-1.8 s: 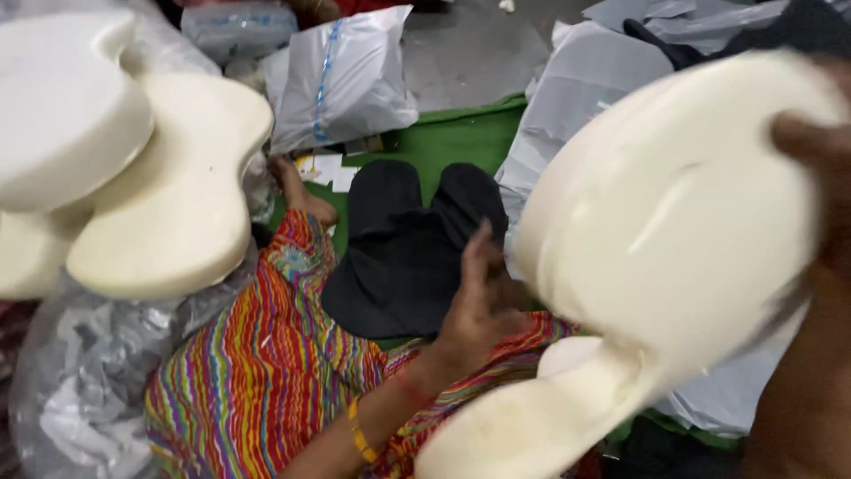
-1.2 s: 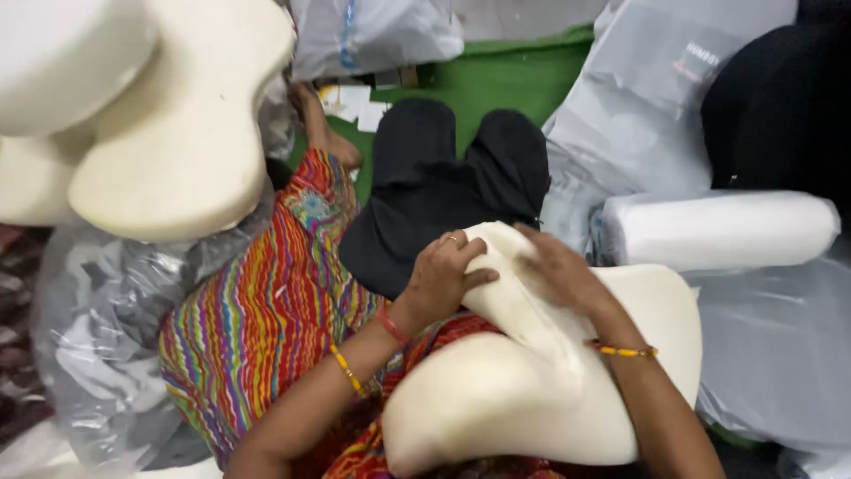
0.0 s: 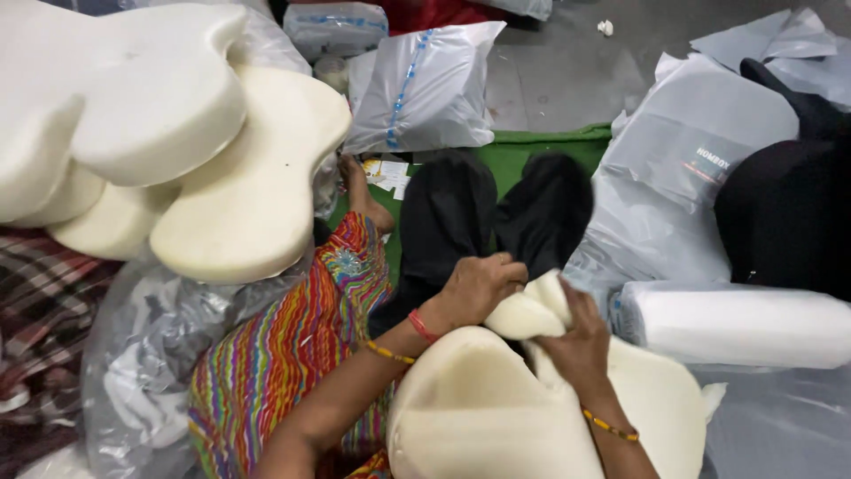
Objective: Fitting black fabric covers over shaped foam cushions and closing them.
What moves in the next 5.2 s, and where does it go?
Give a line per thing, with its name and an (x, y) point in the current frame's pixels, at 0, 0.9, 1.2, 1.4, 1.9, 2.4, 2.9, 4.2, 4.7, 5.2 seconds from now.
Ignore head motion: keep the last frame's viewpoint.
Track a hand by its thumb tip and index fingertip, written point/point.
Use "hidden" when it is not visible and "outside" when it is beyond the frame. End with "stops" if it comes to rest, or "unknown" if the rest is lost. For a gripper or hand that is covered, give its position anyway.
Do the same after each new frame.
cream shaped foam cushion: (539, 392) (537, 393) (526, 391) (508, 430) (515, 373) (524, 367) (526, 358) (559, 361) (563, 367) (553, 373)
black fabric cushion cover: (476, 233) (505, 253) (481, 236) (512, 253) (594, 230) (531, 258) (530, 250) (500, 266) (500, 266) (477, 264)
left hand: (521, 286)/(517, 282) (562, 256)/(567, 215) (589, 255)/(583, 256) (626, 332)/(621, 326) (421, 286)/(428, 285) (463, 349)/(459, 294) (472, 318)/(461, 276) (542, 361)/(486, 275) (520, 335)/(511, 303) (465, 294)/(466, 292)
right hand: (525, 332)/(555, 278) (520, 264)/(540, 244) (499, 281)/(511, 270) (508, 269)/(526, 247) (561, 247)/(614, 215) (509, 294)/(529, 282) (525, 309)/(546, 299) (514, 361)/(576, 280) (552, 363)/(586, 316) (523, 358)/(543, 317)

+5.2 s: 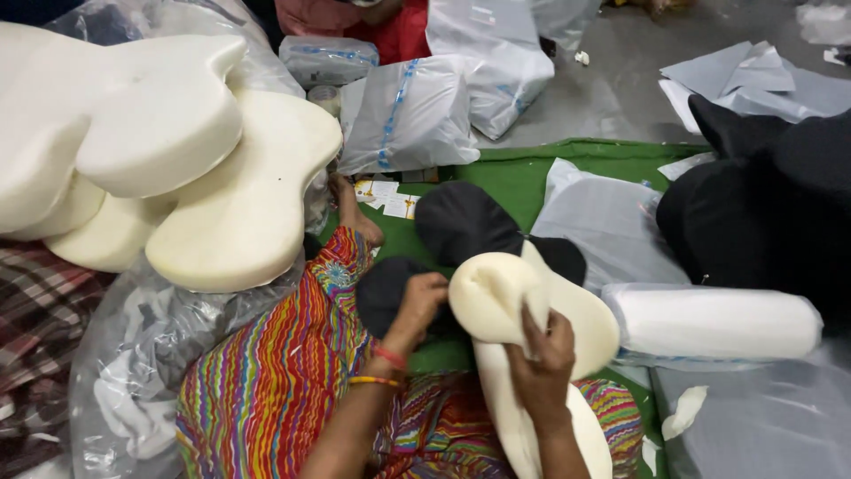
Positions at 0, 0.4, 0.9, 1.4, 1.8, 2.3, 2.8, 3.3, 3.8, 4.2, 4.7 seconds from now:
cream shaped foam cushion: (532, 353) (499, 359) (519, 324) (555, 390) (521, 416) (549, 432) (510, 359) (523, 353) (527, 362) (573, 345) (480, 333)
black fabric cushion cover: (463, 253) (380, 267) (595, 184) (600, 245) (504, 278) (512, 309) (587, 235) (560, 227) (483, 268) (497, 229) (617, 372)
left hand: (454, 291)/(454, 290) (449, 292)/(440, 291) (506, 316)/(500, 277) (520, 382)/(516, 373) (429, 279)/(440, 249) (479, 315)/(498, 306) (486, 360)/(472, 320) (481, 356)/(470, 358) (467, 332)/(463, 329) (581, 267)/(582, 258) (469, 228)/(460, 227)
right hand: (505, 342)/(522, 301) (429, 363)/(423, 329) (532, 286)/(546, 266) (571, 291)/(602, 270) (552, 289)/(576, 267) (591, 339)/(609, 314) (548, 336)/(562, 310) (511, 246)/(522, 219) (494, 339)/(486, 316) (547, 305)/(569, 261) (574, 245)/(599, 250)

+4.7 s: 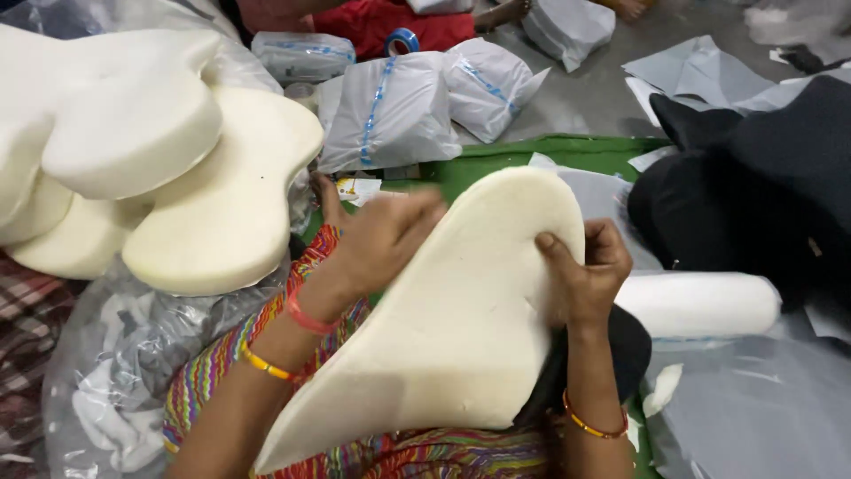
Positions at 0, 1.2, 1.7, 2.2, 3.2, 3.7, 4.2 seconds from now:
cream shaped foam cushion: (459, 326) (558, 395) (481, 411) (486, 398) (473, 407) (487, 334) (436, 272)
black fabric cushion cover: (598, 357) (473, 343) (468, 305) (470, 311) (477, 307) (445, 261) (438, 310)
left hand: (444, 222)/(435, 222) (525, 400)/(516, 338) (430, 310)/(430, 304) (477, 369)/(475, 367) (430, 397)/(427, 387) (396, 309)/(387, 302) (405, 245)/(410, 247)
right hand: (546, 234)/(570, 237) (566, 396)/(615, 347) (492, 389)/(517, 347) (473, 340)/(480, 316) (522, 300)/(521, 280) (492, 274)/(501, 263) (456, 260)/(462, 260)

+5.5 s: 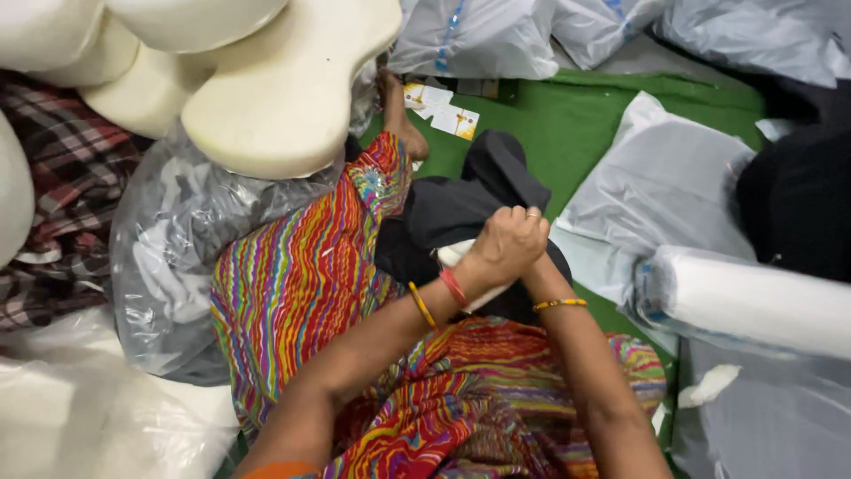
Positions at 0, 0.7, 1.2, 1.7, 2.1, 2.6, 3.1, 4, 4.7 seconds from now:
cream shaped foam cushion: (468, 266) (503, 261) (459, 290) (445, 283) (549, 228) (526, 277) (525, 275) (526, 283) (516, 286)
black fabric cushion cover: (472, 226) (538, 222) (453, 308) (450, 313) (543, 222) (526, 295) (513, 285) (533, 296) (527, 295)
left hand: (538, 245)/(535, 241) (460, 211)/(450, 183) (388, 214)/(390, 213) (328, 259)/(328, 235) (424, 207)/(445, 188) (419, 252)/(399, 246) (412, 246)/(398, 234) (450, 248)/(432, 215) (470, 258)/(438, 215)
right hand: (501, 225)/(505, 226) (515, 226)/(530, 192) (457, 214)/(453, 192) (378, 246)/(371, 220) (477, 183)/(466, 146) (452, 274)/(448, 256) (459, 248)/(470, 224) (481, 259)/(480, 233) (516, 217)/(531, 193)

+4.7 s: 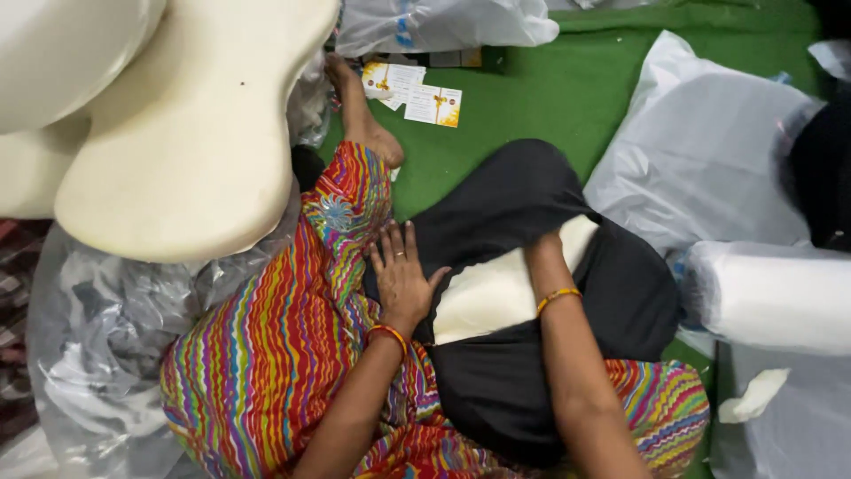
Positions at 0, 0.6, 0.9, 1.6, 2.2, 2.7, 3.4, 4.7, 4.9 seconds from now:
cream shaped foam cushion: (508, 286) (512, 273) (508, 228) (539, 226) (523, 237) (515, 242) (497, 243) (523, 236) (525, 233)
black fabric cushion cover: (521, 295) (532, 286) (525, 224) (546, 229) (517, 241) (515, 246) (510, 249) (523, 250) (525, 249)
left hand: (450, 265)/(404, 221) (449, 257)/(398, 215) (405, 231)/(370, 215) (435, 234)/(419, 218) (386, 203)/(375, 207) (380, 194)/(364, 194) (387, 185)/(369, 185) (444, 249)/(415, 230) (440, 234)/(414, 226)
right hand: (499, 198)/(513, 166) (515, 207)/(528, 174) (498, 180)/(511, 147) (481, 203)/(488, 171) (429, 245)/(433, 214) (455, 225)/(452, 192) (464, 183)/(477, 153) (476, 243)/(482, 215) (476, 237)/(488, 215)

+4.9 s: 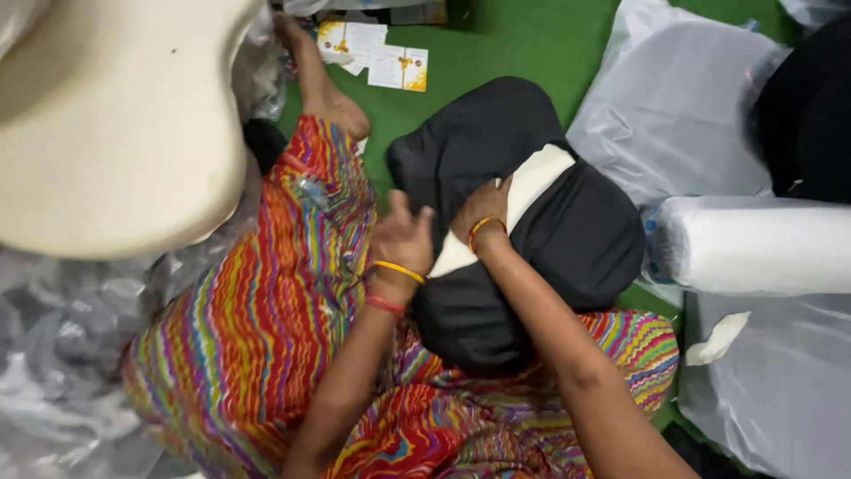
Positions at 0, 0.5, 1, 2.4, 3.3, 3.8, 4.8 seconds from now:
cream shaped foam cushion: (512, 210) (500, 221) (461, 237) (503, 224) (475, 224) (464, 225) (490, 260)
black fabric cushion cover: (512, 226) (496, 221) (470, 233) (512, 232) (498, 208) (488, 218) (501, 232)
left hand: (427, 211)/(401, 204) (363, 191)/(344, 185) (353, 201)/(341, 207) (441, 245)/(416, 212) (538, 214)/(541, 207) (520, 227)/(518, 216) (479, 134)/(487, 126)
right hand: (463, 215)/(474, 192) (411, 244)/(417, 223) (503, 162)/(502, 178) (534, 228)/(549, 212) (514, 203)/(521, 183) (503, 209)/(510, 185) (630, 208)/(625, 182)

